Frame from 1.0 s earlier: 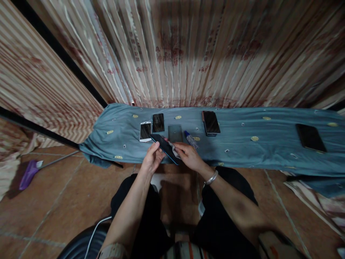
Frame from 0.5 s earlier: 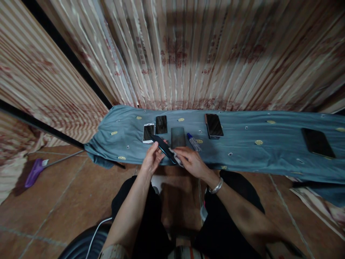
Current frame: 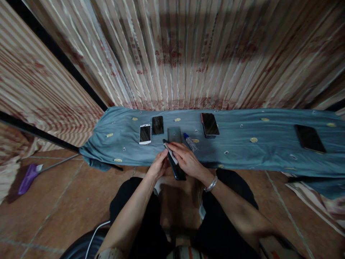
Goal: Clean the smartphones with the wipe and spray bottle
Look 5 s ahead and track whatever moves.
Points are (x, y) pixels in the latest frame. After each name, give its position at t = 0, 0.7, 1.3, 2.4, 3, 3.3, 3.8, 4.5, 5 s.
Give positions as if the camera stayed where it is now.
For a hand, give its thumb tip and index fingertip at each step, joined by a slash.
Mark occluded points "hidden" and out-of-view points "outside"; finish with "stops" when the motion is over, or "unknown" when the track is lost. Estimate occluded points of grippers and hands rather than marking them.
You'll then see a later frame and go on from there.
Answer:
dark blue smartphone: (175, 164) (174, 158) (171, 152) (162, 150) (166, 152) (169, 156) (174, 159) (180, 166) (174, 153)
small white wipe: (172, 155) (176, 159) (175, 161) (181, 163) (183, 158) (182, 160) (181, 156) (182, 140) (174, 154)
left hand: (168, 150)/(170, 153) (171, 150)/(170, 151) (167, 146)/(166, 150) (148, 138)/(158, 144) (151, 139)/(161, 142) (158, 141)/(167, 145) (166, 145)/(175, 146) (171, 150)/(184, 155) (168, 145)/(176, 151)
right hand: (174, 152)/(164, 145) (175, 154)/(167, 151) (172, 156)/(169, 154) (176, 159)/(172, 155) (176, 154)/(175, 153) (175, 156)/(173, 155) (174, 151)/(173, 150) (182, 138)/(178, 137) (172, 159)/(169, 153)

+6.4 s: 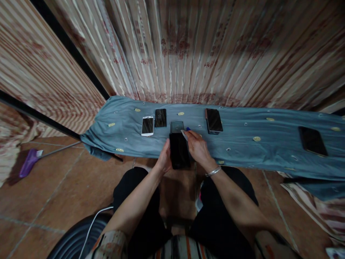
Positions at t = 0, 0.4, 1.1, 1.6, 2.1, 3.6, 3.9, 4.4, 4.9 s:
dark blue smartphone: (180, 150) (179, 152) (177, 154) (173, 146) (169, 142) (175, 150) (178, 152) (178, 155) (174, 151)
small white wipe: (184, 135) (183, 135) (172, 139) (168, 150) (168, 158) (181, 139) (183, 136) (177, 137) (172, 145)
left hand: (170, 137)/(180, 135) (170, 140)/(181, 136) (169, 140)/(179, 137) (161, 136)/(175, 134) (154, 133)/(170, 132) (162, 137)/(178, 136) (166, 138)/(180, 137) (169, 140)/(182, 139) (163, 137)/(177, 136)
right hand: (189, 139)/(181, 131) (185, 141)/(179, 134) (178, 146)/(169, 140) (176, 157)/(164, 153) (176, 161)/(166, 162) (188, 144)/(178, 139) (189, 141)/(179, 136) (183, 143)/(174, 137) (179, 150)/(169, 145)

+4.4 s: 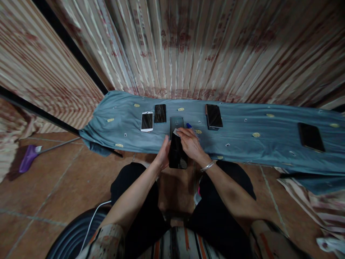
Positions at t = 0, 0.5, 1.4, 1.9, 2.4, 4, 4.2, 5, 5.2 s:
dark blue smartphone: (177, 150) (173, 147) (170, 140) (169, 138) hidden (180, 148) (181, 150) (178, 139) (176, 138)
small white wipe: (177, 132) (172, 140) (170, 154) (180, 157) (189, 154) (184, 131) (181, 131) (171, 138) (169, 142)
left hand: (168, 136)/(182, 134) (162, 133)/(176, 131) (155, 129)/(170, 128) (154, 127)/(168, 125) unknown
right hand: (182, 138)/(174, 133) (178, 145)/(169, 141) (177, 160)/(166, 157) (186, 155)/(179, 160) (188, 145)/(186, 152) (188, 138)/(181, 131) (187, 138)/(179, 129) (179, 148)/(171, 140) (178, 150)/(168, 143)

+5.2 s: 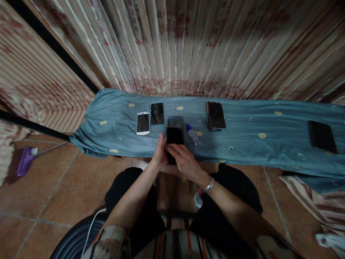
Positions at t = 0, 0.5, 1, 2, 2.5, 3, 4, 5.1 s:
dark blue smartphone: (175, 142) (170, 140) (168, 139) (172, 146) (176, 151) (178, 158) (172, 151) (160, 142)
small white wipe: (168, 147) (166, 157) (172, 155) (180, 140) (184, 132) (175, 134) (179, 131) (170, 151)
left hand: (161, 132)/(175, 136) (154, 130)/(170, 127) (149, 128)/(165, 125) (156, 132)/(174, 130) (166, 136)/(178, 135) (172, 141)/(177, 136) (159, 137)/(170, 134) (144, 131)/(158, 126)
right hand: (177, 156)/(166, 148) (175, 163)/(162, 158) (180, 160)/(169, 157) (188, 149)/(178, 138) (190, 142)/(181, 131) (183, 144)/(173, 134) (185, 141)/(178, 131) (176, 159)/(167, 150)

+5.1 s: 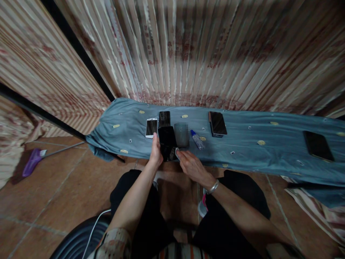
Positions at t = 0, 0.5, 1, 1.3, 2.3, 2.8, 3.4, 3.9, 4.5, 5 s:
dark blue smartphone: (168, 143) (168, 143) (168, 142) (168, 142) (175, 146) (180, 155) (181, 154) (177, 153) (172, 144) (168, 142)
small white wipe: (177, 152) (177, 152) (177, 152) (172, 156) (170, 150) (173, 142) (179, 140) (179, 142) (171, 152) (174, 150)
right hand: (181, 160)/(174, 151) (181, 160)/(175, 152) (181, 158)/(174, 151) (176, 161)/(168, 155) (174, 156)/(167, 147) (177, 149)/(172, 139) (183, 146)/(178, 136) (181, 148)/(176, 139) (176, 162)/(166, 152) (181, 160)/(169, 152)

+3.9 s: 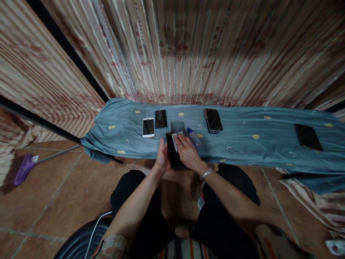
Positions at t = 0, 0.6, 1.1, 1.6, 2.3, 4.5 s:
dark blue smartphone: (175, 151) (169, 143) (165, 141) (173, 146) (181, 155) (165, 141)
small white wipe: (176, 140) (169, 151) (172, 149) (178, 141) (180, 136) (178, 149)
left hand: (162, 138)/(176, 135) (153, 135)/(169, 133) (148, 133)/(163, 129) (157, 135)/(173, 133) (172, 141)/(180, 138) (149, 131)/(164, 128)
right hand: (179, 147)/(174, 137) (174, 161)/(164, 151) (179, 158)/(167, 150) (184, 147)/(175, 141) (186, 141)/(177, 135) (180, 152)/(175, 150)

